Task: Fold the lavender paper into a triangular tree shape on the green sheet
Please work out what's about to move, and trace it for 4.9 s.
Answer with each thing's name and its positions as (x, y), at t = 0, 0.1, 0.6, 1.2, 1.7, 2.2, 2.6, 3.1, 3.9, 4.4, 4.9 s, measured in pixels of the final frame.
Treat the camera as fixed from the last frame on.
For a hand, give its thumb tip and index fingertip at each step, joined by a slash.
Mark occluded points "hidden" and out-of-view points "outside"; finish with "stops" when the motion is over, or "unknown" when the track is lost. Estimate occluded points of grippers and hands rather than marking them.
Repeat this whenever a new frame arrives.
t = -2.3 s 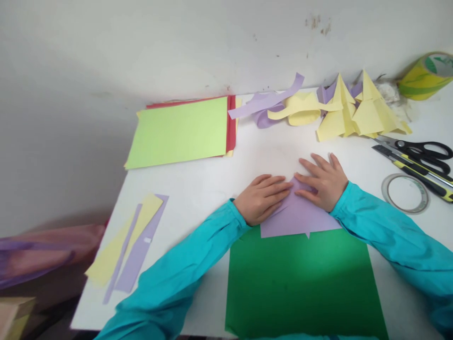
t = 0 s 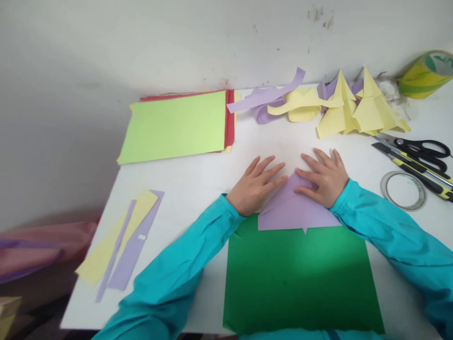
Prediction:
left hand: (268, 185)/(290, 178) (275, 184)/(295, 176) (274, 188)/(288, 188) (256, 195)/(272, 207) (256, 203)/(265, 215) (251, 203)/(262, 217) (246, 202)/(260, 218) (266, 201)/(286, 197) (247, 207)/(266, 217) (243, 208)/(261, 220) (268, 193)/(286, 187)

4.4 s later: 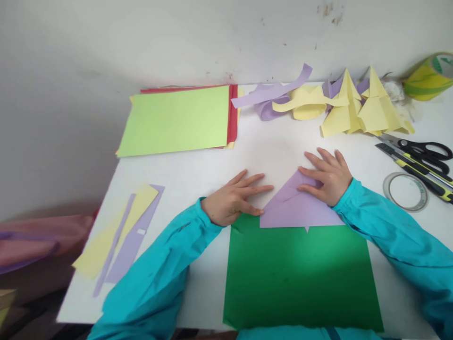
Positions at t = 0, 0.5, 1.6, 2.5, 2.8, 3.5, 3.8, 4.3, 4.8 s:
left hand: (245, 205)/(262, 217) (269, 190)/(288, 185) (258, 207)/(268, 213) (291, 197)/(288, 182) (298, 194)/(282, 185) (288, 187)/(286, 178) (286, 193)/(287, 192) (319, 199)/(308, 176) (327, 198)/(309, 174)

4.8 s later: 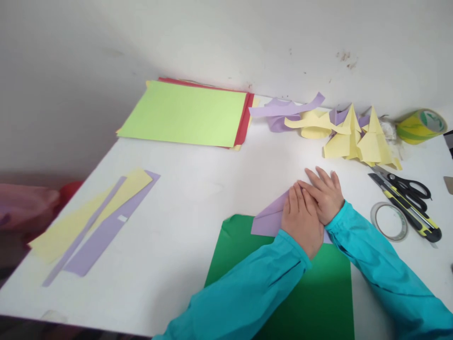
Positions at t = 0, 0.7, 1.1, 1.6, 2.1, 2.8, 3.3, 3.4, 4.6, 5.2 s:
left hand: (319, 216)/(306, 190) (317, 225)/(300, 197) (316, 226)/(300, 198) (315, 221)/(302, 198) (314, 217)/(301, 190) (297, 231)/(282, 206) (285, 240)/(271, 214) (282, 240)/(268, 215) (284, 229)/(282, 212) (282, 218)/(289, 223)

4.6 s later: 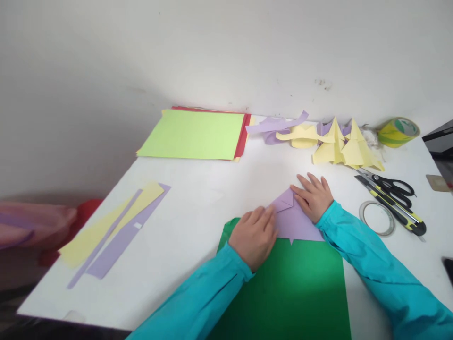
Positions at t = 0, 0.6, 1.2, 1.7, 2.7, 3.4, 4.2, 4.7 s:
folded lavender paper: (291, 218) (290, 218) (289, 216) (292, 205) stops
left hand: (278, 229)/(276, 214) (275, 219)/(282, 223) (256, 217)/(257, 223) (257, 208)/(259, 215) (285, 196)/(295, 195) (292, 197)/(296, 193) stops
right hand: (296, 195)/(290, 187) (296, 195)/(290, 187) (298, 194)/(291, 185) (299, 184)/(294, 177) (297, 186)/(292, 176) (296, 190)/(293, 177) (297, 195)/(293, 190) (297, 192)/(294, 180)

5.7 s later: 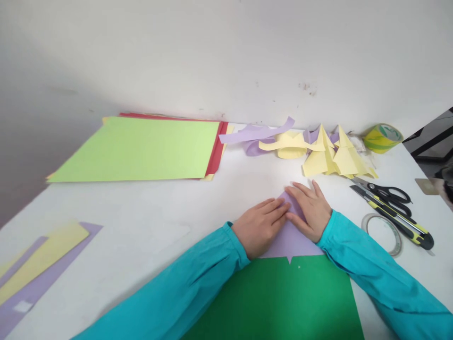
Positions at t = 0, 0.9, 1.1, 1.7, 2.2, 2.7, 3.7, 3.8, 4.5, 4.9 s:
right hand: (288, 212)/(286, 188) (298, 206)/(285, 196) (295, 208)/(281, 198) (294, 212)/(279, 208) (293, 211)/(279, 204) (292, 213)/(279, 208) (296, 207)/(283, 200) (297, 208)/(283, 201) (297, 212)/(281, 206) (298, 212)/(283, 206)

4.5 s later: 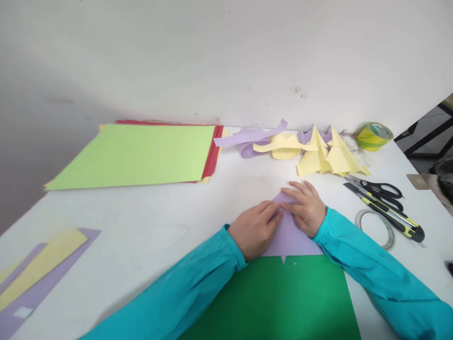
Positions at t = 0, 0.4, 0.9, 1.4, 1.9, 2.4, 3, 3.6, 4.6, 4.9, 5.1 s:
left hand: (280, 221)/(282, 216) (276, 226)/(282, 218) (277, 226)/(284, 217) (277, 226)/(283, 216) (276, 227)/(283, 217) (270, 219)/(279, 221) (260, 217)/(273, 222) (266, 215)/(276, 205) (274, 223)/(281, 217) stops
right hand: (292, 211)/(277, 206) (293, 211)/(278, 206) (291, 210)/(278, 206) (285, 205)/(280, 192) (301, 194)/(292, 190) (294, 207)/(293, 202) (297, 216)/(291, 215) (295, 215)/(290, 203) (288, 218)/(286, 202) (292, 211)/(287, 201) (291, 211)/(287, 206)

